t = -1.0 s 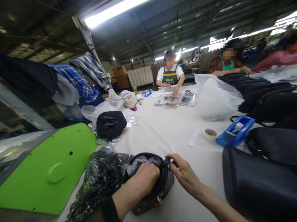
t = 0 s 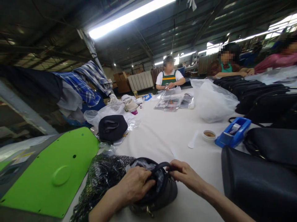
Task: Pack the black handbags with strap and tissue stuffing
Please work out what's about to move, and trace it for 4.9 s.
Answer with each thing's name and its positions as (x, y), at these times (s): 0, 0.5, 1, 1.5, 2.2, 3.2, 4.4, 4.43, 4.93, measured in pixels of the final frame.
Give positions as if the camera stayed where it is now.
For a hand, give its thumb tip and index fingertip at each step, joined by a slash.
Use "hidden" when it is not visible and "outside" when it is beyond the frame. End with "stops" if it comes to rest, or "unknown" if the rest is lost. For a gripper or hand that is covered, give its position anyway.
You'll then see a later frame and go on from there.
black handbag with gold clasp: (154, 188) (154, 192) (152, 196) (152, 192) (154, 192) (155, 191) (148, 190) stops
left hand: (153, 182)/(149, 186) (145, 189)/(148, 195) (149, 204)/(151, 206) (151, 201)/(154, 182) (162, 198)/(158, 190) (157, 186)/(162, 181) (145, 198)/(150, 180) (146, 199)/(150, 181) (153, 211)/(148, 193)
right hand: (171, 174)/(169, 175) (172, 187)/(171, 181) (177, 201)/(172, 191) (175, 194)/(169, 192) (178, 185)/(172, 188) (171, 178)/(171, 179) (156, 175)/(159, 179) (156, 175)/(158, 179) (154, 175)/(154, 175)

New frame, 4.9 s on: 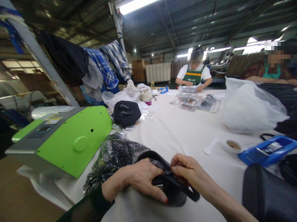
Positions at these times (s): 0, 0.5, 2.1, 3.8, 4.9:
black handbag with gold clasp: (163, 182) (163, 185) (172, 176) (166, 188) hidden
left hand: (166, 204)/(161, 185) (165, 180)/(164, 155) (165, 170)/(167, 170) (148, 173)/(159, 170) unknown
right hand: (173, 171)/(173, 171) (175, 169)/(175, 169) (189, 181)/(183, 172) (185, 171)/(179, 168) unknown

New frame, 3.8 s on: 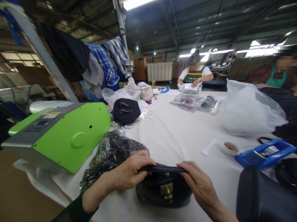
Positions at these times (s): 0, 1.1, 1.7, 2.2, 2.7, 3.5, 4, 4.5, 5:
black handbag with gold clasp: (163, 186) hidden (186, 181) (183, 178) (172, 189) (168, 188) (171, 188) (178, 185) (172, 189)

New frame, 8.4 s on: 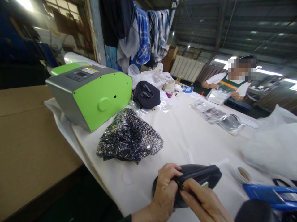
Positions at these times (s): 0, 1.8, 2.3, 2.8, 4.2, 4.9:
black handbag with gold clasp: (188, 184) (197, 196) (197, 200) (195, 197) (194, 198) (196, 195)
left hand: (175, 188)/(184, 182) (185, 199)/(184, 173) unknown
right hand: (183, 191)/(191, 205) (238, 215)/(227, 183) outside/(240, 220) (236, 218)/(237, 211) (224, 199)/(207, 183) (233, 195)/(209, 173)

